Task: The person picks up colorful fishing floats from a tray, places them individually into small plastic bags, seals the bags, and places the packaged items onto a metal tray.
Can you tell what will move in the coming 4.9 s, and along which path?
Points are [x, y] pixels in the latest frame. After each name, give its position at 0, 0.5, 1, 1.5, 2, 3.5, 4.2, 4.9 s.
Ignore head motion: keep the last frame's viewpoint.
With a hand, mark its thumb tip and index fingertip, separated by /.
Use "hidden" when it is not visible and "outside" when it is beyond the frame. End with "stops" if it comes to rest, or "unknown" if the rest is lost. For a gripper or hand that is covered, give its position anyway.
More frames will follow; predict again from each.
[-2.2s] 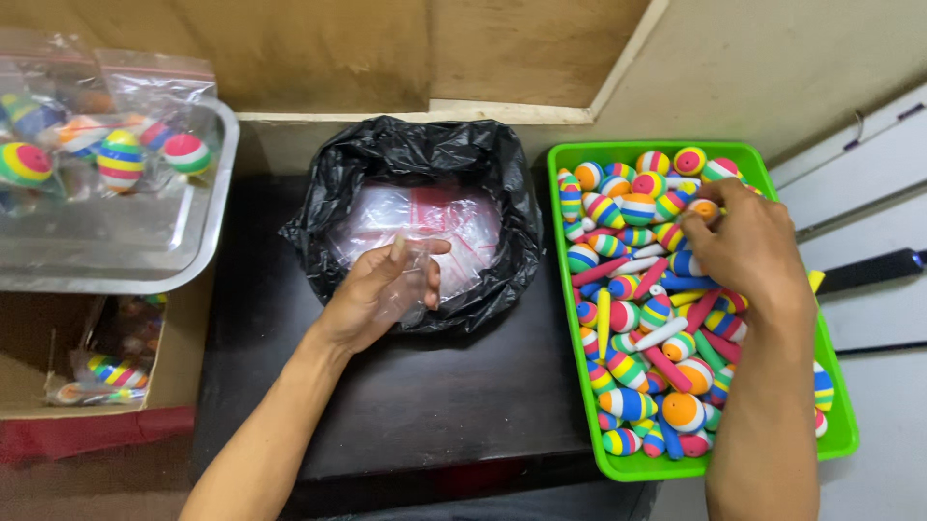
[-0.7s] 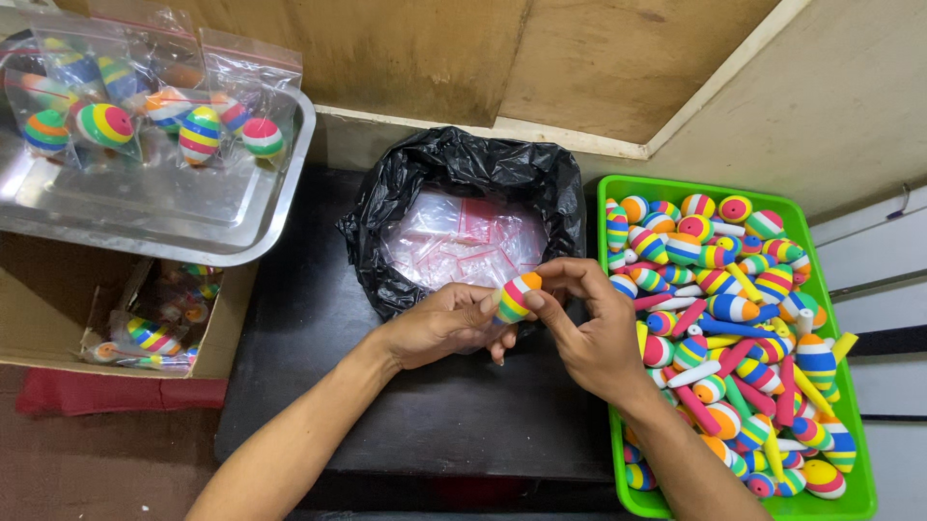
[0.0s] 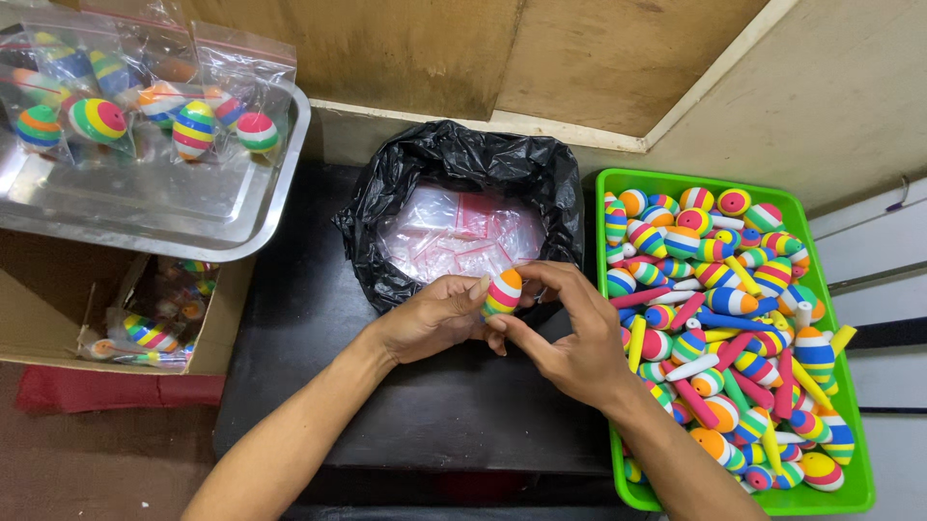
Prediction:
striped float with orange tip and pink band: [503, 294] [478, 318] [477, 330] [494, 314] [496, 307] [502, 301] [505, 307] [478, 304]
small clear zip bag: [484, 311] [478, 315] [482, 314] [498, 300] [500, 294] [502, 294] [505, 298] [485, 287]
left hand: [490, 286]/[517, 319] [490, 293]/[513, 323] [500, 304]/[522, 328] [508, 296]/[520, 297] [504, 290]/[513, 281] [497, 284]/[502, 279] [506, 290]/[515, 287] [482, 263]/[488, 267]
right hand: [496, 322]/[519, 274] [503, 314]/[500, 302] [505, 317]/[493, 306] [520, 299]/[514, 282] [533, 291]/[532, 268] [523, 292]/[526, 292] stops

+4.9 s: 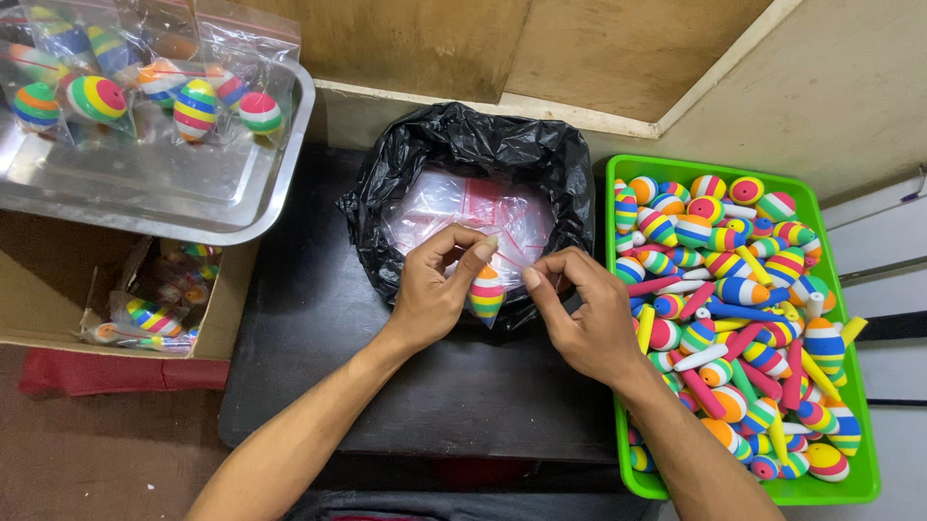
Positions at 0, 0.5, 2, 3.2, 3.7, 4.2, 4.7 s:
striped float with orange tip and pink band: [487, 292] [510, 268] [242, 162] [37, 140] [29, 143] stops
small clear zip bag: [494, 275] [517, 262] [242, 148] [34, 122] [25, 130] stops
small clear zip bag: hidden hidden hidden hidden hidden [472, 254] [493, 257]
left hand: [491, 251]/[496, 255] [524, 298]/[511, 234] [506, 299]/[502, 295] [511, 321]/[523, 277] [499, 271]/[491, 262] [467, 273]/[465, 241] [487, 244]/[491, 241]
right hand: [530, 279]/[532, 287] [555, 265]/[551, 270] [201, 152]/[205, 149] outside/[3, 75] [376, 163]/[383, 153] [527, 261]/[521, 248] [533, 271]/[532, 244]

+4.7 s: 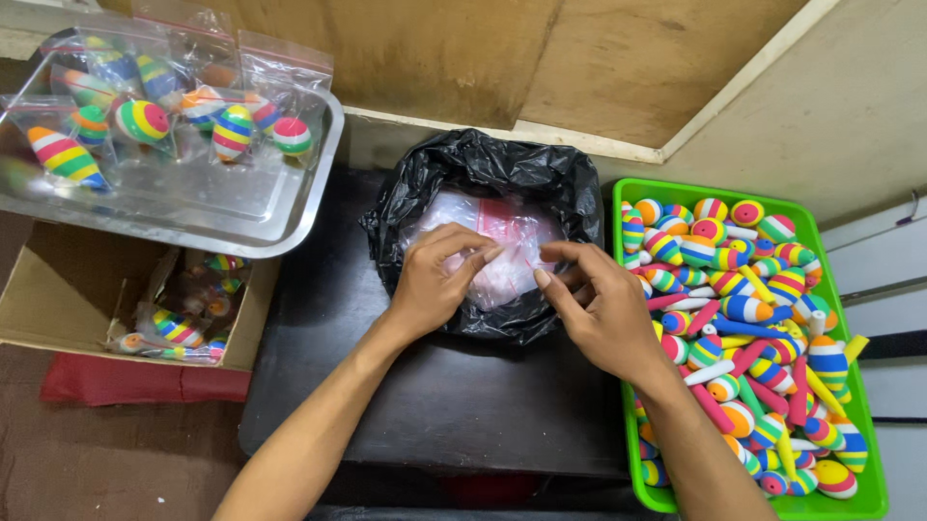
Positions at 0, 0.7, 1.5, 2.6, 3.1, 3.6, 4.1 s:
small clear zip bag: [504, 269] [522, 281] [530, 276] [515, 276] [493, 272] [496, 277] [499, 278]
left hand: [498, 257]/[502, 255] [515, 279]/[515, 270] [516, 273]/[518, 280] [522, 293]/[522, 256] [521, 287]/[519, 252] [524, 287]/[524, 257] [527, 295]/[524, 254]
right hand: [542, 283]/[541, 258] [541, 279]/[537, 280] [562, 265]/[558, 264] [551, 283]/[536, 263] [762, 259]/[748, 253] [804, 368]/[811, 354] [747, 444]/[750, 414]

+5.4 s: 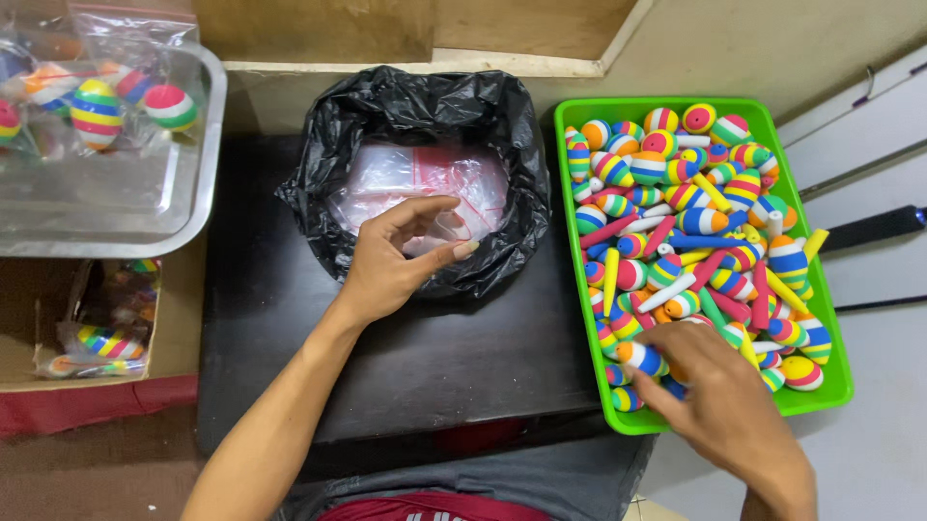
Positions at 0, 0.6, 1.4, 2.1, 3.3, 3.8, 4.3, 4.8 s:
striped float with wide blue band: [642, 357] [484, 185] [457, 234] [441, 282] [454, 251] stops
small clear zip bag: [439, 234] [436, 270] [442, 275] [438, 271] [459, 237] stops
left hand: [468, 256]/[461, 211] [448, 265]/[481, 238] [452, 251]/[485, 249] [454, 245]/[489, 253] [460, 239]/[462, 225] [452, 231]/[453, 222] [451, 231]/[454, 223] [453, 233]/[461, 228]
right hand: [628, 376]/[640, 347] [503, 196]/[514, 150] [456, 261]/[461, 206] [451, 267]/[438, 255] [493, 230]/[487, 202] [482, 233]/[482, 236] [482, 234]/[481, 238] [474, 238]/[475, 235]

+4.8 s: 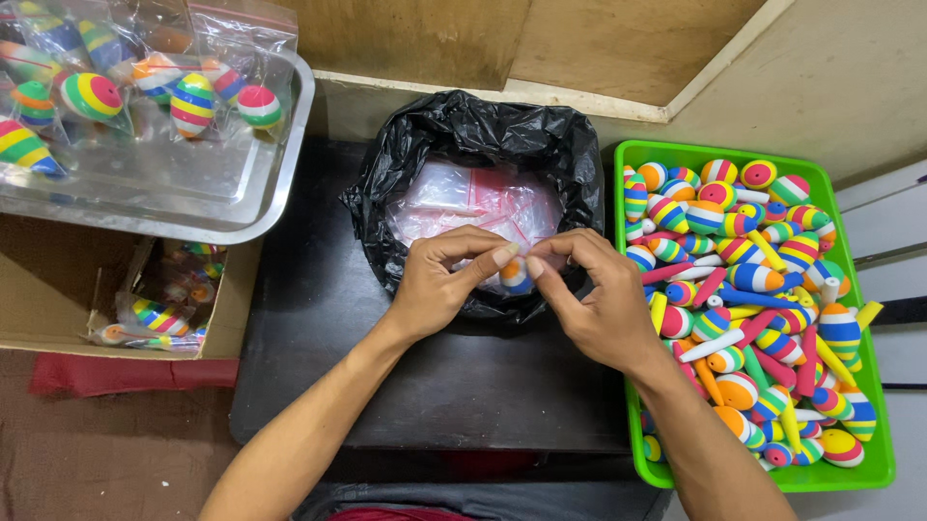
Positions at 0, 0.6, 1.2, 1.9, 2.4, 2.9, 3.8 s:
striped float with wide blue band: [514, 275] [500, 280] [503, 258] [541, 228] [304, 178] [67, 128] [67, 129]
small clear zip bag: [516, 266] [505, 270] [512, 252] [551, 216] [303, 161] [62, 110] [58, 116]
left hand: [511, 260]/[519, 257] [504, 256]/[507, 254] [516, 279]/[511, 231] [483, 235]/[490, 228] [499, 263]/[497, 254] [491, 272]/[501, 247] [490, 247]/[493, 239]
right hand: [531, 269]/[532, 266] [525, 269]/[529, 270] [544, 253]/[550, 257] [577, 220]/[577, 217] [312, 154]/[310, 148] [41, 88]/[44, 97] [347, 110]/[360, 109]

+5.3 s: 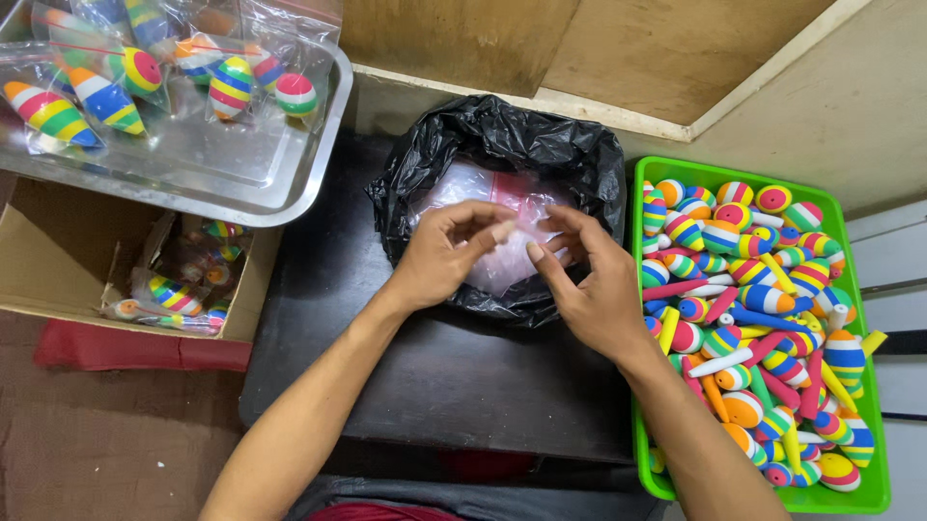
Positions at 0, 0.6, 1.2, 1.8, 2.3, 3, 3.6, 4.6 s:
small clear zip bag: [519, 246] [522, 262] [538, 264] [535, 263] [518, 258] [499, 247] [508, 254] [500, 281]
left hand: [510, 237]/[515, 217] [527, 272]/[528, 265] [530, 266]/[540, 275] [530, 259]/[535, 270] [543, 306]/[537, 232] [531, 268]/[530, 231] [540, 280]/[540, 251] [516, 260]/[547, 275]
right hand: [534, 255]/[548, 217] [542, 249]/[536, 237] [580, 230]/[566, 255] [551, 250]/[551, 263] [551, 262]/[529, 271] [663, 248]/[654, 218] [744, 290]/[764, 262] [613, 257]/[613, 211]

